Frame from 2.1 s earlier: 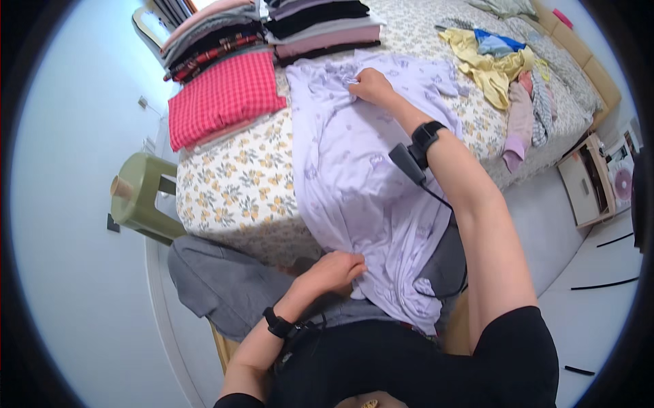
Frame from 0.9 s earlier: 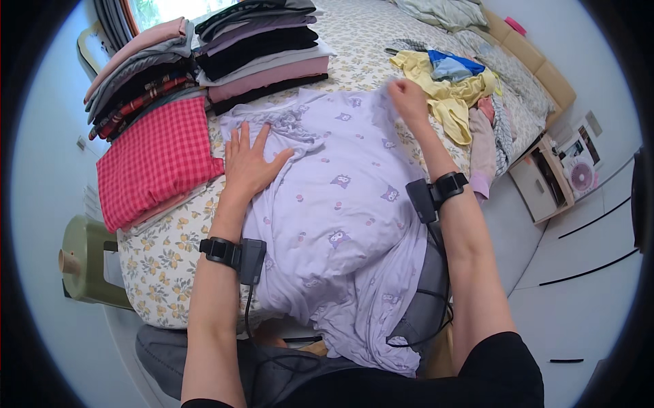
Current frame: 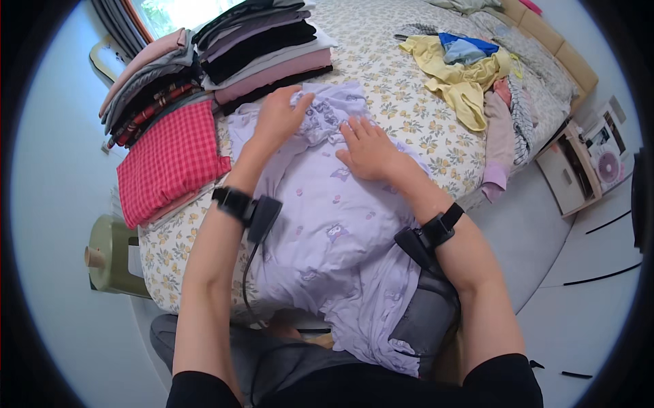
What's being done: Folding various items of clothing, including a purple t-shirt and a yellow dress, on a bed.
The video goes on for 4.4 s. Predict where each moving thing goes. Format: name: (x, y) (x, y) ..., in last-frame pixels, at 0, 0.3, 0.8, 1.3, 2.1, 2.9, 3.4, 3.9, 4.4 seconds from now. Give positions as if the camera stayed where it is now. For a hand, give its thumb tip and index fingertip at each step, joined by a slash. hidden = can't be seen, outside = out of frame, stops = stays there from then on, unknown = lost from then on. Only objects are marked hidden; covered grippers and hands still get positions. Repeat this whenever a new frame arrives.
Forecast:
lavender printed t-shirt: (332, 214) (323, 218) (326, 218) (337, 213) (351, 249) (351, 226) (351, 254) (362, 286) (364, 315)
left hand: (306, 100)/(293, 89) (314, 97)/(311, 96) (350, 85)/(335, 83) (349, 64)/(346, 71) (397, 315)/(384, 309) (403, 275)/(401, 282) (317, 293)/(309, 278) (334, 377)/(330, 346) (311, 402)/(320, 369)
right hand: (339, 151)/(344, 124) (335, 158)/(336, 130) (364, 149)/(369, 130) (379, 159)/(377, 156) (427, 276)/(429, 284) (449, 307)/(451, 289) (438, 324)/(435, 306) (477, 303)/(477, 287) (468, 319)/(476, 299)

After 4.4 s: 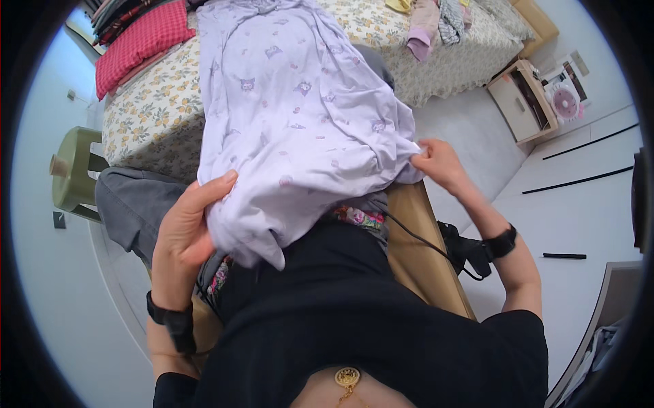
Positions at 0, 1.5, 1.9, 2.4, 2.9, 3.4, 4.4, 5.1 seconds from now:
lavender printed t-shirt: (296, 112) (288, 132) (281, 84) (289, 107) (282, 100) (299, 93) (292, 110) (250, 38)
left hand: (231, 177)/(248, 160) (307, 285)/(298, 267) (284, 105)/(292, 114) (297, 13)/(290, 20) (264, 20)/(267, 23) (287, 10)/(293, 13) (266, 197)/(293, 183) (190, 54)/(221, 54)
right hand: (415, 162)/(421, 150) (375, 234)/(361, 230) (336, 156)/(346, 148) (341, 133)/(354, 123) (375, 113)/(384, 112) (396, 95)/(402, 99) (390, 179)/(353, 166) (325, 14)/(305, 31)

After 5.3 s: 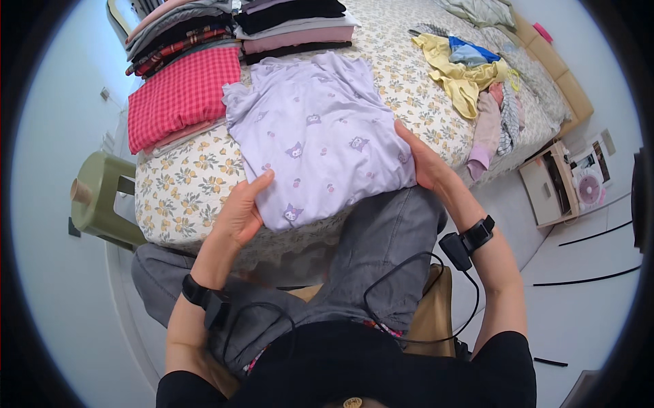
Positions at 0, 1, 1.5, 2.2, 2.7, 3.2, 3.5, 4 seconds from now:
lavender printed t-shirt: (317, 143) (318, 143) (327, 143) (326, 141) (323, 143) (331, 144) (331, 144) (327, 140)
left hand: (270, 173)/(274, 166) (255, 116)/(233, 112) (254, 86)/(272, 93) (252, 79)/(260, 83) (291, 99)/(288, 80) (296, 94)/(297, 77) (258, 144)/(276, 113) (268, 176)/(299, 164)
right hand: (395, 127)/(378, 133) (337, 86)/(349, 80) (367, 74)/(359, 85) (368, 76)/(365, 71) (349, 90)/(344, 75) (346, 87)/(340, 71) (402, 111)/(388, 86) (392, 153)/(370, 142)

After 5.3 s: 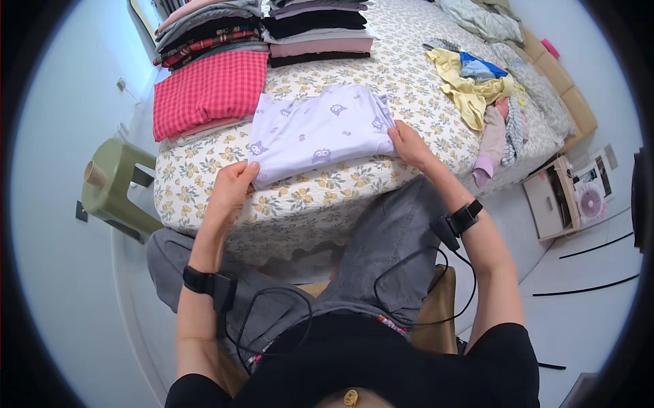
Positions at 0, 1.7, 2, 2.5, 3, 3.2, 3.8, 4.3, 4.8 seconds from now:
lavender printed t-shirt: (322, 133) (321, 134) (328, 131) (323, 136) (327, 139) (327, 139) (326, 135) (234, 70) (206, 89)
left hand: (252, 161)/(261, 169) (272, 108)/(264, 107) (316, 151)/(297, 118) (327, 166)/(312, 124) (317, 118)/(308, 94) (304, 122)/(292, 104) (281, 115)/(285, 125) (184, 57)/(191, 58) (155, 87)/(141, 83)
right hand: (389, 128)/(391, 127) (366, 109)/(371, 92) (376, 131)/(385, 111) (379, 124)/(390, 99) (350, 119)/(360, 99) (349, 121)/(363, 103) (373, 118)/(385, 125) (295, 35)/(297, 39) (249, 55)/(271, 41)

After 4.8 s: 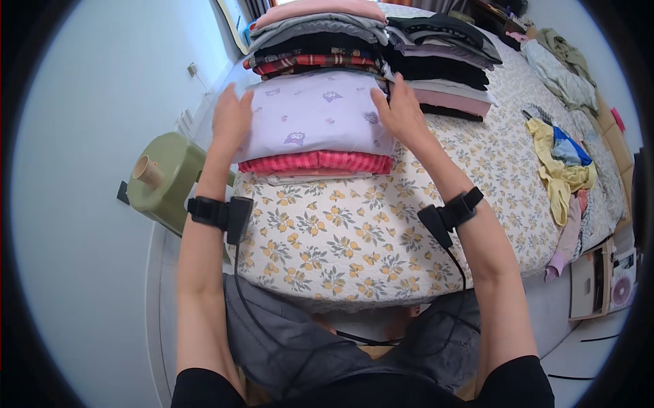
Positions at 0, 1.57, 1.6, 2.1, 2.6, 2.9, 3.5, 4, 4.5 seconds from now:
yellow dress: (557, 175) (557, 175) (557, 175) (557, 175) (561, 175) (534, 165) (483, 201) stops
two-tone blue shirt: (569, 149) (569, 149) (569, 149) (569, 149) (569, 149) (569, 152) (530, 165) (545, 160) (380, 189)
left hand: (247, 92)/(229, 81) (294, 139)/(286, 112) (295, 145)/(288, 116) (402, 207)/(408, 176) (437, 203)/(439, 185) (427, 204)/(432, 184) (438, 211)/(438, 180) (433, 191)/(430, 158) (408, 196)/(400, 163)
right hand: (374, 90)/(397, 77) (356, 145)/(362, 116) (359, 154)/(363, 123) (493, 203)/(494, 183) (560, 207)/(570, 202) (488, 195)/(485, 201) (515, 170)/(533, 152) (526, 115)/(526, 112) (466, 203)/(474, 178)

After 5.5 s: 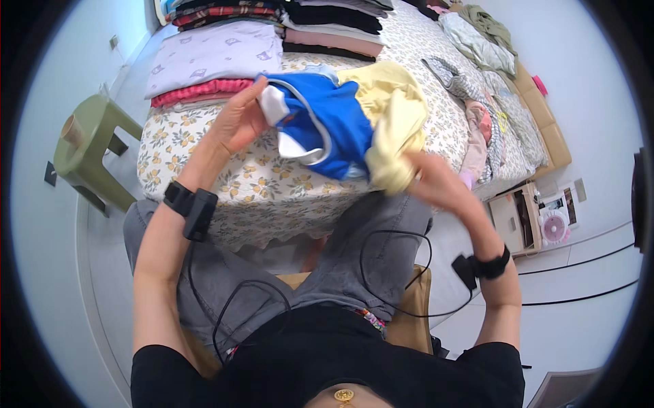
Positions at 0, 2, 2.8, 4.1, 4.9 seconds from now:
yellow dress: (393, 117) (317, 118) (301, 152) (312, 117) (315, 149)
two-tone blue shirt: (322, 122) (287, 195) stops
left hand: (259, 74)/(283, 82) (259, 124)/(273, 125) (276, 134)/(286, 130) (213, 86)/(234, 76) (291, 153)/(288, 121)
right hand: (399, 180)/(395, 162) (401, 38)/(398, 40) (319, 118)/(317, 121) (471, 31)/(458, 29) (347, 124)/(359, 108)

